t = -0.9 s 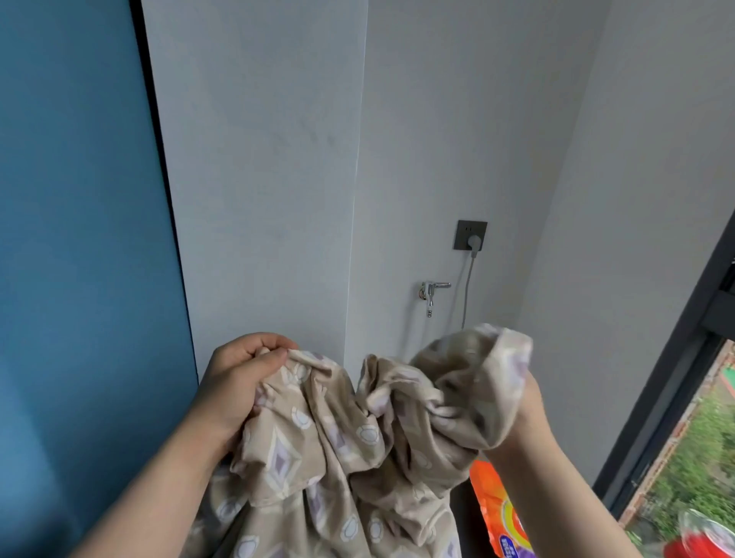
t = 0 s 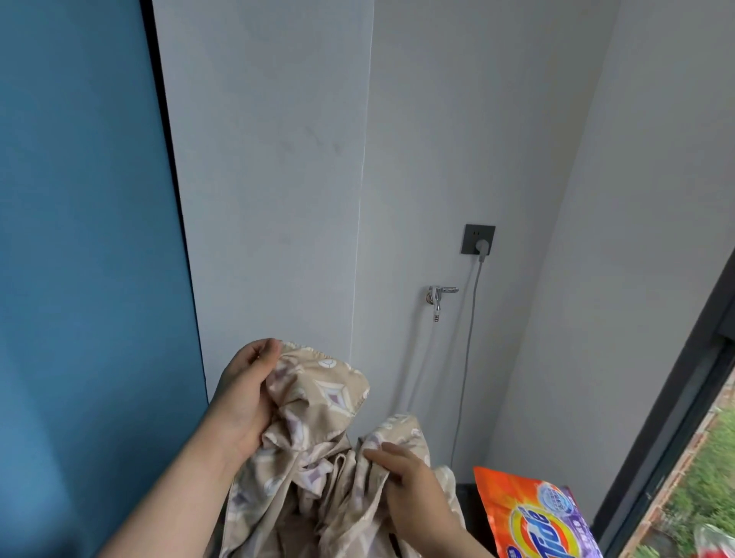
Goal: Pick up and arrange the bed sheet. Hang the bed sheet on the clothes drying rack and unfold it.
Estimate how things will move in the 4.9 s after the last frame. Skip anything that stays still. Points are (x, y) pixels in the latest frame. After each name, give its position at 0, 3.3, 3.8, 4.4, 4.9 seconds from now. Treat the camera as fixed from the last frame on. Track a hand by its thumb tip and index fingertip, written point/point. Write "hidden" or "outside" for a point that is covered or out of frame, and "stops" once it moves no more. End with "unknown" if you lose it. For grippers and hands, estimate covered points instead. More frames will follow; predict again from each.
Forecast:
beige patterned bed sheet: (327, 466) (267, 415) outside hidden hidden
left hand: (284, 338)/(286, 345) (324, 457)/(280, 413) unknown
right hand: (383, 469)/(354, 448) (339, 458)/(360, 389) unknown

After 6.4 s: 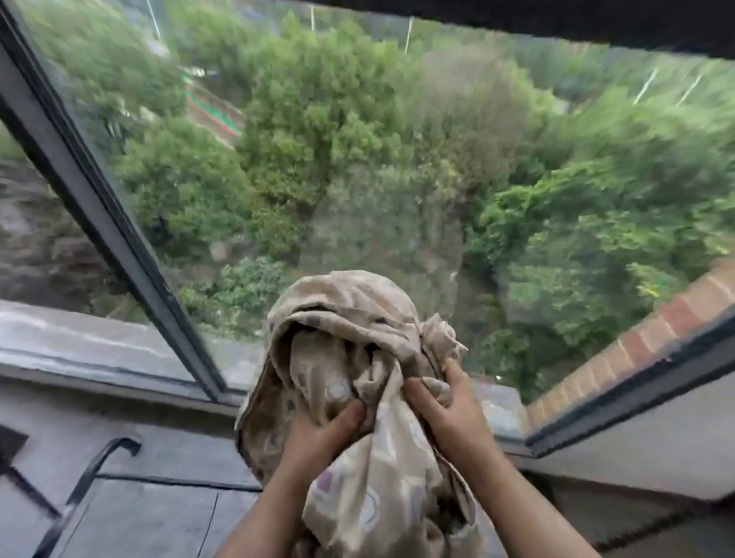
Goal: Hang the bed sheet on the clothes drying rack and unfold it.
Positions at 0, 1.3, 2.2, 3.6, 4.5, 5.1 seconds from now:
beige patterned bed sheet: (356, 408) (365, 507) (366, 497) (315, 81) hidden hidden
left hand: (367, 412)/(348, 383) (371, 485)/(375, 466) (312, 414)/(317, 412) unknown
right hand: (393, 385)/(416, 349) (368, 470)/(392, 416) (469, 438)/(455, 447) (654, 178)/(647, 226) unknown

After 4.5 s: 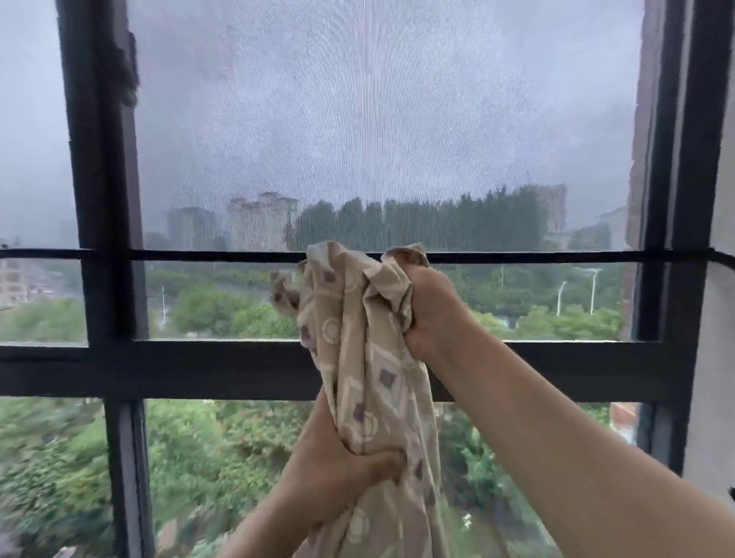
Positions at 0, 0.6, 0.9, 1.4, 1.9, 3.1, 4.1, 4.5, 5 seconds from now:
beige patterned bed sheet: (367, 397) (378, 367) (406, 323) (410, 247) (379, 249) (412, 284) (433, 315) (493, 319) (513, 314)
left hand: (400, 458)/(370, 389) (405, 269)/(401, 250) (411, 164)/(419, 202) (405, 78)/(409, 80) (368, 133)/(346, 131) (401, 240)/(401, 264) (444, 242)/(405, 255) (402, 276)/(388, 265) (419, 266)/(390, 264)
right hand: (382, 258)/(363, 276) (382, 347)/(383, 289) (417, 255)/(426, 231) (427, 121)/(424, 114) (422, 166)/(418, 159) (425, 240)/(437, 253) (475, 231)/(458, 237) (540, 251)/(541, 259) (569, 266)/(513, 265)

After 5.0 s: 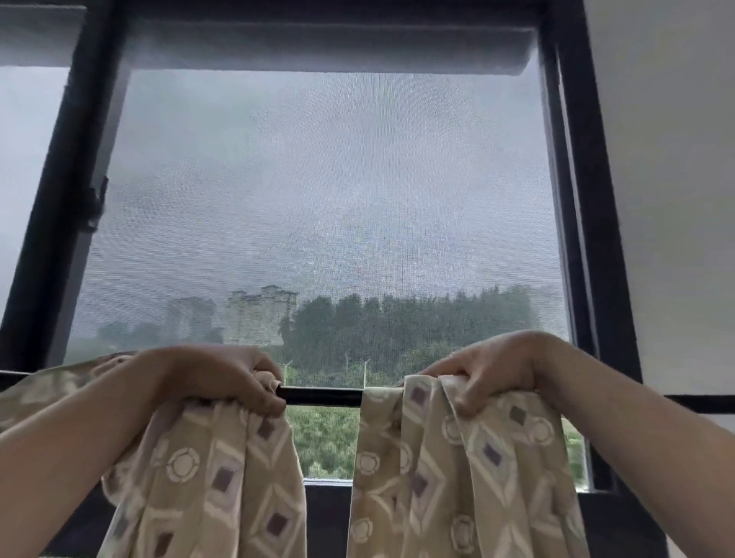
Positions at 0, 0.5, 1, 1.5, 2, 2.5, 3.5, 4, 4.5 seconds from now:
beige patterned bed sheet: (396, 477) (379, 473) (393, 463) (392, 475) (381, 478) (360, 484) (384, 485) (371, 479) (380, 475)
left hand: (290, 418)/(273, 409) (264, 412)/(264, 403) (293, 381)/(278, 383) (285, 386)/(273, 384) (289, 384)/(281, 387) (269, 383)/(264, 384) (279, 406)/(266, 399) (265, 360)/(255, 379) (264, 382)/(266, 385)
right hand: (450, 422)/(411, 410) (417, 334)/(421, 353) (436, 389)/(443, 401) (402, 405)/(433, 406) (456, 396)/(463, 405) (398, 456)/(401, 430) (450, 387)/(439, 394) (393, 412)/(412, 412) (449, 337)/(462, 348)

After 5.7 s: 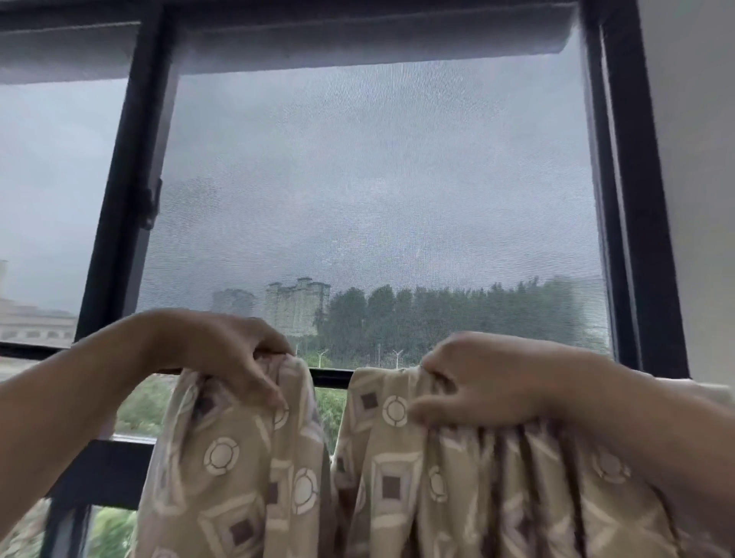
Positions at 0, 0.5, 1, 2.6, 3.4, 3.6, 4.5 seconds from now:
beige patterned bed sheet: (396, 466) (402, 449) (402, 437) (316, 434) (294, 434) (278, 430) (248, 447)
left hand: (277, 415)/(292, 394) (299, 355)/(271, 364) (283, 340)/(274, 347) (189, 324)/(217, 326) (220, 344)/(222, 353) (196, 330)/(212, 323) (156, 364)/(209, 376)
right hand: (407, 412)/(444, 398) (409, 341)/(438, 357) (467, 356)/(475, 362) (379, 375)/(384, 390) (242, 332)/(283, 342) (219, 341)/(255, 373) (229, 343)/(253, 379)

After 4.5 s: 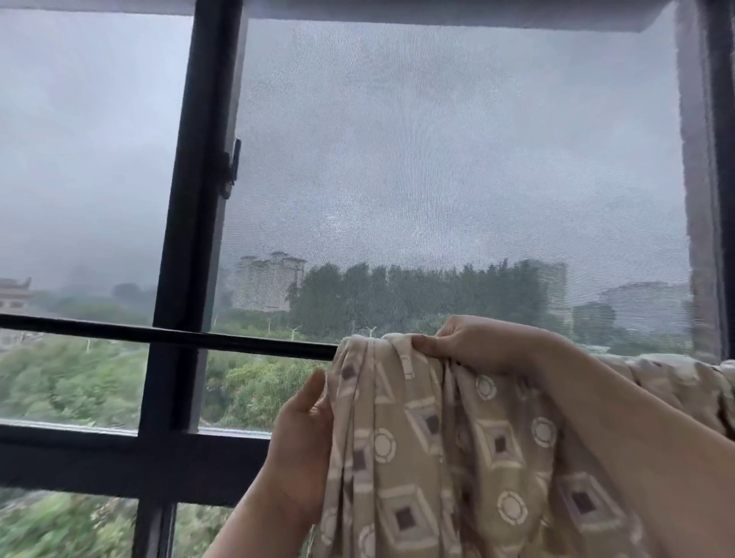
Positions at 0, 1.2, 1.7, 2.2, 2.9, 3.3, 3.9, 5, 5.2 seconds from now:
beige patterned bed sheet: (477, 454) (406, 423) (418, 426) (375, 431) (284, 436) (262, 430) (223, 437) (189, 417) (160, 409)
left hand: (350, 361)/(397, 374) (289, 340)/(292, 348) (303, 338)/(297, 332) (203, 278)/(204, 300) (168, 299)/(165, 302) (108, 301)/(106, 291) (81, 333)/(81, 350) (58, 266)/(54, 280) (20, 278)/(10, 294)
right hand: (406, 336)/(440, 377) (336, 329)/(363, 361) (303, 330)/(334, 346) (341, 337)/(343, 352) (276, 325)/(288, 338) (162, 326)/(194, 365) (163, 320)/(192, 363) (175, 314)/(186, 339) (138, 313)/(166, 336)

